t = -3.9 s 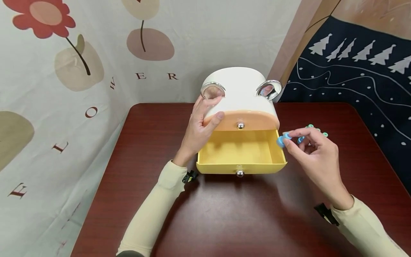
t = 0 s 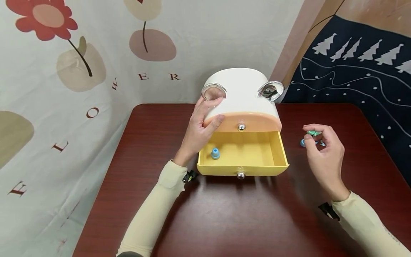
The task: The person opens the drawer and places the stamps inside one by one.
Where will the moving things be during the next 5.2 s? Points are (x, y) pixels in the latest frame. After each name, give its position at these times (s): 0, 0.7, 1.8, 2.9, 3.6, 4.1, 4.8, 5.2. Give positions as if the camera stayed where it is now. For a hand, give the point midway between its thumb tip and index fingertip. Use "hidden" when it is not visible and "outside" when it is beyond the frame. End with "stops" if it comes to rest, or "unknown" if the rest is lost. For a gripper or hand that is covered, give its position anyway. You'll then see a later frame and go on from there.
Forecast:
blue stamp: (302, 143) (302, 143) (303, 142) (301, 154) (297, 146) (285, 142) (245, 149) (237, 152)
right hand: (302, 131) (299, 139) (300, 141) (299, 153) (296, 145) (282, 140) (243, 149) (233, 153)

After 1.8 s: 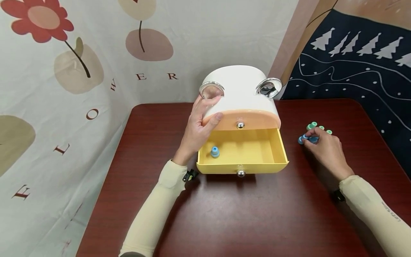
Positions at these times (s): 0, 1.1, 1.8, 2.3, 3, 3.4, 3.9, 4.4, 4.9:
blue stamp: (302, 139) (300, 151) (296, 143) (284, 139) (244, 148) (236, 151) (228, 152) stops
right hand: (300, 138) (299, 150) (295, 142) (281, 138) (242, 147) (232, 151) (223, 152) (222, 152) (229, 152)

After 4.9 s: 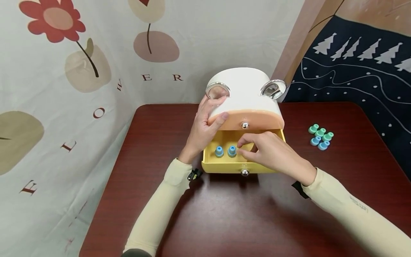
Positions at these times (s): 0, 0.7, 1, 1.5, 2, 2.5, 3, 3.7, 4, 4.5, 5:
blue stamp: (315, 141) (315, 141) (315, 141) (315, 141) (315, 141) (315, 141) (315, 141) (314, 143) (311, 144) (305, 149) (303, 145)
right hand: (234, 152) (263, 146) (280, 136) (299, 132) (304, 137) (309, 141) (312, 142) (311, 140) (309, 143) (302, 148) (300, 145)

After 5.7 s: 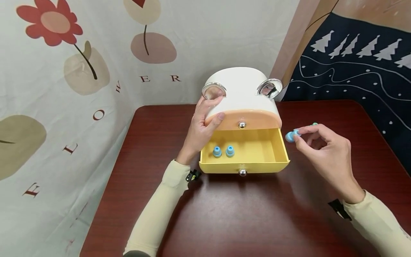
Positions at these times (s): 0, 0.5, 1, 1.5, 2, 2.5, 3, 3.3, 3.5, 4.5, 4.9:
blue stamp: (292, 136) (271, 138) (254, 145) (245, 149) stops
right hand: (290, 135) (270, 140) (252, 147) (241, 150) (240, 151) (249, 141) (277, 129) (293, 128) (299, 128) (317, 143) (321, 144)

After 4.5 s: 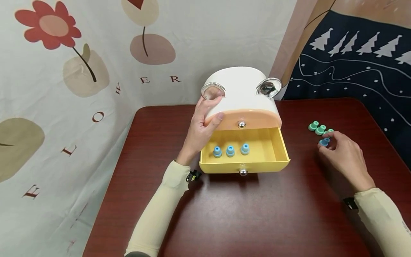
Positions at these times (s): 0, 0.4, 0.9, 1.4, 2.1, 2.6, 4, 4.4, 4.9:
blue stamp: (324, 143) (322, 143) (319, 147) (308, 145) (289, 137) (264, 144) stops
right hand: (317, 141) (321, 143) (317, 147) (307, 146) (289, 138) (264, 146) (267, 142) (250, 172) (240, 177)

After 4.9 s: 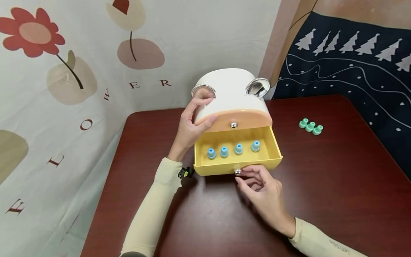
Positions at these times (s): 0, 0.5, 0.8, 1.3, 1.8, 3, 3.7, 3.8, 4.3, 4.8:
yellow drawer with silver knob: (237, 153) (236, 149) (234, 142) (234, 137) (237, 133) stops
pale green drawer with silver knob: hidden hidden hidden (223, 148) (231, 148) (233, 148) (238, 158) stops
left hand: (208, 109) (208, 110) (209, 111) (208, 112) (211, 117) (211, 118) (213, 113) (214, 113) stops
right hand: (234, 177) (232, 165) (230, 151) (228, 141) (226, 151) (226, 153) (231, 178) (234, 180) (246, 183) (278, 166)

